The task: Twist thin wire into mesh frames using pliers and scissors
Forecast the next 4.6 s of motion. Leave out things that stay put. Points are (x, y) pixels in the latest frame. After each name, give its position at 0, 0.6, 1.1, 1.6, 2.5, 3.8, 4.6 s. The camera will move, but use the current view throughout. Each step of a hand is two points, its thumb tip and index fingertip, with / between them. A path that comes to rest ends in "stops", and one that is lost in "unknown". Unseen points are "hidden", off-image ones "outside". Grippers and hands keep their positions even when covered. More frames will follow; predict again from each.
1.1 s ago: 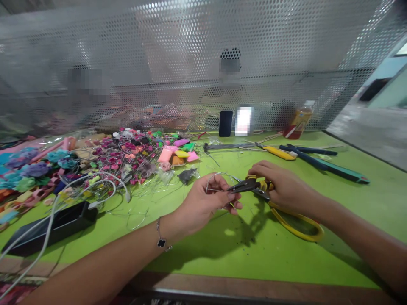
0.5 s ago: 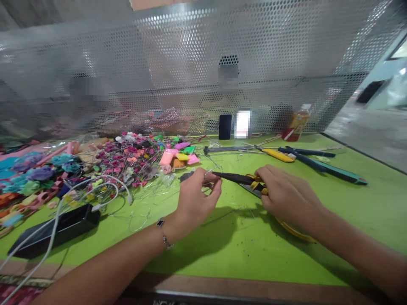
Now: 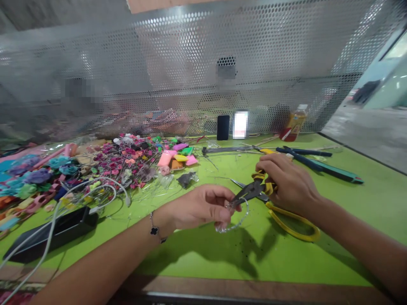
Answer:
yellow and black long-nose pliers: (263, 186) (250, 185) (252, 184) (251, 185) (258, 194) (253, 185) (253, 188)
round wire mesh frame: (233, 213) (230, 195) (243, 205) (245, 208) (242, 228) (221, 183) (224, 189)
left hand: (233, 215)/(234, 209) (243, 198)/(218, 196) (246, 207)/(230, 208) (243, 203)/(234, 208) (239, 226)/(236, 224) (228, 187)/(214, 189) (232, 193)/(215, 195)
right hand: (266, 180)/(256, 172) (262, 190)/(252, 182) (261, 186)/(249, 176) (260, 188)/(245, 179) (260, 189)/(247, 184) (255, 190)/(244, 183) (253, 190)/(244, 185)

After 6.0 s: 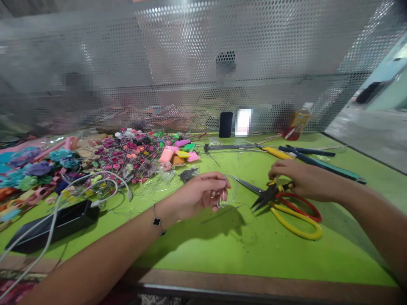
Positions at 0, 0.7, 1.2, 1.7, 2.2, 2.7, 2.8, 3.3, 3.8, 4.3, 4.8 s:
yellow and black long-nose pliers: (277, 189) (278, 187) (278, 187) (278, 187) (283, 185) (282, 178) (274, 188) (267, 206) (263, 204) (254, 191) (257, 191)
round wire mesh frame: (225, 191) (247, 234) (239, 233) stops
short thin wire piece: (224, 174) (224, 174) (225, 175) (224, 174) (220, 195) (224, 181) (224, 179) (223, 171) (221, 170) (215, 171) (219, 173)
left hand: (230, 188)/(228, 191) (244, 226)/(249, 234) (244, 225)/(245, 220) (224, 174)/(223, 171) (221, 176)/(225, 176) (226, 178)/(229, 181) (227, 177)/(228, 180) (228, 178)/(225, 187) (227, 175)/(222, 189) (222, 173)/(221, 182) (226, 178)/(224, 181)
right hand: (291, 185)/(270, 182) (231, 170)/(239, 172) (228, 170)/(230, 165) (233, 172)/(239, 177) (299, 186)/(273, 173) (289, 187)/(278, 187) (292, 206)/(265, 197) (300, 237)/(263, 231) (283, 225)/(257, 221) (255, 201)/(241, 188) (260, 198)/(244, 183)

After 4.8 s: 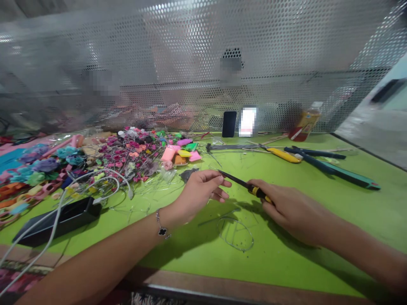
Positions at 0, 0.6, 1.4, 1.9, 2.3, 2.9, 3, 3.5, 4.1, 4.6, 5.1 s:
yellow and black long-nose pliers: (259, 193) (282, 177) (289, 186) stops
round wire mesh frame: (237, 234) (237, 234) (237, 234) (232, 233) (232, 203) (226, 192) (226, 193) (230, 196) (229, 195) (226, 194) (227, 198)
short thin wire piece: (219, 175) (216, 202) (253, 194) (255, 207) (265, 225) (246, 188) (245, 188) (243, 188) (241, 188) hidden hidden
left hand: (228, 179)/(225, 182) (228, 183)/(230, 182) (243, 233)/(242, 194) (224, 250)/(233, 220) (235, 219)/(244, 188) (224, 175)/(231, 178) (226, 176)/(231, 178) (233, 183)/(234, 180) (241, 195)/(235, 184) (247, 202)/(232, 189) (245, 202)/(234, 193)
right hand: (263, 200)/(247, 185) (298, 177)/(274, 171) (249, 194)/(255, 198) (252, 208)/(259, 213) (245, 205)/(249, 210) (252, 196)/(247, 197) (257, 196)/(249, 198) (272, 191)/(252, 192) (268, 191)/(245, 192) (263, 193)/(245, 196) (262, 192)/(245, 195)

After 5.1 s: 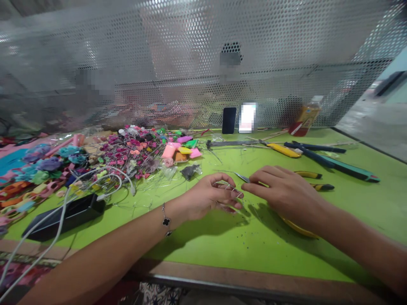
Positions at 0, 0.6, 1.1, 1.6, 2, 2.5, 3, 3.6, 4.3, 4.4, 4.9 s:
scissors with red and yellow handles: (279, 207) (279, 207) (285, 205) (290, 204) (277, 210) (281, 206) (284, 203) (289, 217) stops
round wire mesh frame: (226, 191) (220, 194) (222, 197) (223, 195) (225, 202) (228, 205) (228, 202) (229, 201) (235, 201) stops
left hand: (244, 195)/(233, 188) (234, 190)/(224, 185) (235, 188)/(226, 182) (235, 182)/(229, 179) (243, 193)/(236, 189) (244, 196)/(233, 190) (242, 194)/(230, 188) (241, 197)/(230, 192) (240, 201)/(234, 204) stops
right hand: (261, 186)/(245, 190) (270, 175)/(273, 174) unknown

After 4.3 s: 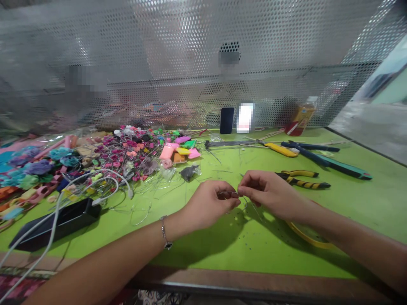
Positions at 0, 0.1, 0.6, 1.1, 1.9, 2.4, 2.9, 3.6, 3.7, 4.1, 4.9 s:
left hand: (241, 201)/(235, 205) (240, 202)/(236, 204) (241, 204)/(238, 206) (240, 200)/(238, 208) (236, 204)/(231, 201) (236, 204)/(231, 202) (231, 207)/(230, 208) (236, 204)/(232, 203) (234, 204)/(231, 204) (226, 201)/(228, 206) (242, 210)/(234, 206)
right hand: (233, 191)/(241, 195) (233, 192)/(241, 195) (234, 194)/(239, 196) (232, 192)/(240, 187) (240, 189)/(239, 199) (238, 197)/(238, 202) (235, 192)/(241, 201) (240, 193)/(236, 193) (240, 194)/(236, 193) (242, 198)/(242, 205) (240, 189)/(246, 201)

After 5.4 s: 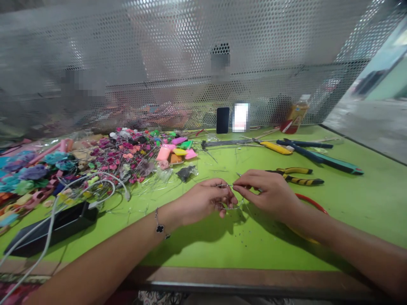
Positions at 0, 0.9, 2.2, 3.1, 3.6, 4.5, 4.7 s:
yellow and black long-nose pliers: (289, 175) (289, 175) (283, 174) (278, 165) (257, 176) stops
round wire mesh frame: (230, 197) (234, 201) (232, 202) (231, 192) (236, 206) (238, 189) (246, 207)
left hand: (238, 193)/(230, 195) (226, 202)/(229, 206) (236, 194)/(225, 195) (236, 192)/(229, 187) (239, 193)/(235, 193) (241, 189)/(229, 192) (247, 201)/(237, 201)
right hand: (236, 185)/(232, 190) (239, 193)/(240, 200) (274, 183)/(271, 175) (275, 170)/(267, 167) (256, 178)/(247, 171) (257, 180)/(249, 172) (256, 180)/(245, 172)

